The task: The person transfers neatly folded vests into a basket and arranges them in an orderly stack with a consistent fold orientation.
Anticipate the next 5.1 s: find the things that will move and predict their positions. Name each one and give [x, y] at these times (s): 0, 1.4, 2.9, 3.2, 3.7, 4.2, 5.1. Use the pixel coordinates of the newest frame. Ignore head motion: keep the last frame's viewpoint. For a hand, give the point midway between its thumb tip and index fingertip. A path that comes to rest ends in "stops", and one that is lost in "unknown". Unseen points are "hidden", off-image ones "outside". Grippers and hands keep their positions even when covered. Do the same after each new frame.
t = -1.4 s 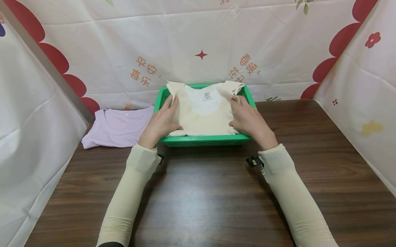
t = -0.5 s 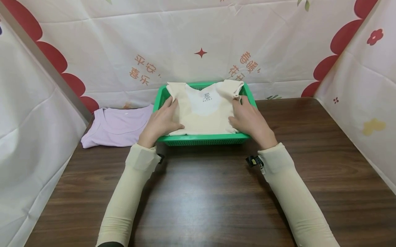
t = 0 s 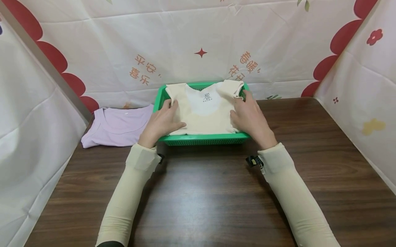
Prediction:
left hand: [188, 111] [191, 117] [194, 125] [191, 118] [183, 112] [159, 112] [121, 127]
right hand: [241, 107] [229, 115] [228, 122] [226, 116] [208, 126] [180, 134] [142, 151]

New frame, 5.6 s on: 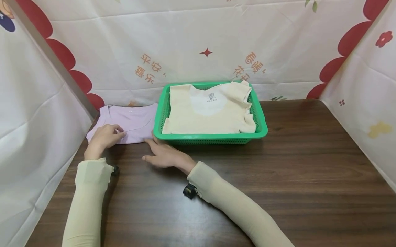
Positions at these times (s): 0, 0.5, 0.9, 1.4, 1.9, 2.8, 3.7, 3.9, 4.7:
lilac folded vest: [127, 124] [126, 125] [125, 130] [125, 130] [126, 133] [125, 138] [123, 143] [123, 144] [121, 146]
left hand: [131, 132] [129, 131] [125, 131] [120, 128] [119, 131] [113, 133] [107, 141] stops
right hand: [150, 147] [154, 151] [155, 152] [154, 151] [154, 153] [156, 156] [153, 144] [154, 144] [151, 147]

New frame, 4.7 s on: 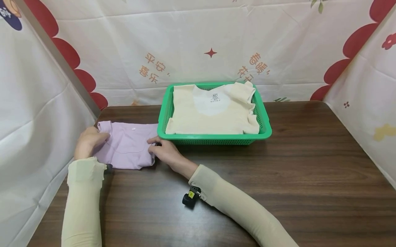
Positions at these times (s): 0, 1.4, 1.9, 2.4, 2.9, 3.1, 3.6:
lilac folded vest: [126, 145] [122, 143] [123, 136] [133, 125] [144, 120] [150, 118] [169, 110]
left hand: [110, 139] [107, 130] [110, 124] [113, 115] [120, 111] [124, 109] [138, 103]
right hand: [155, 146] [148, 145] [148, 137] [162, 119] [180, 111] [188, 109] [211, 101]

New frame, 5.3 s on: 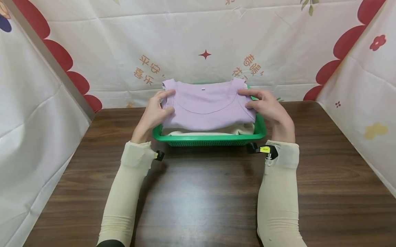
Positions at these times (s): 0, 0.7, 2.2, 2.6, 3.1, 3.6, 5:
left hand: [179, 100] [181, 103] [184, 105] [185, 106] stops
right hand: [248, 98] [249, 101] [246, 103] [246, 104] [244, 105] [244, 106] [242, 108]

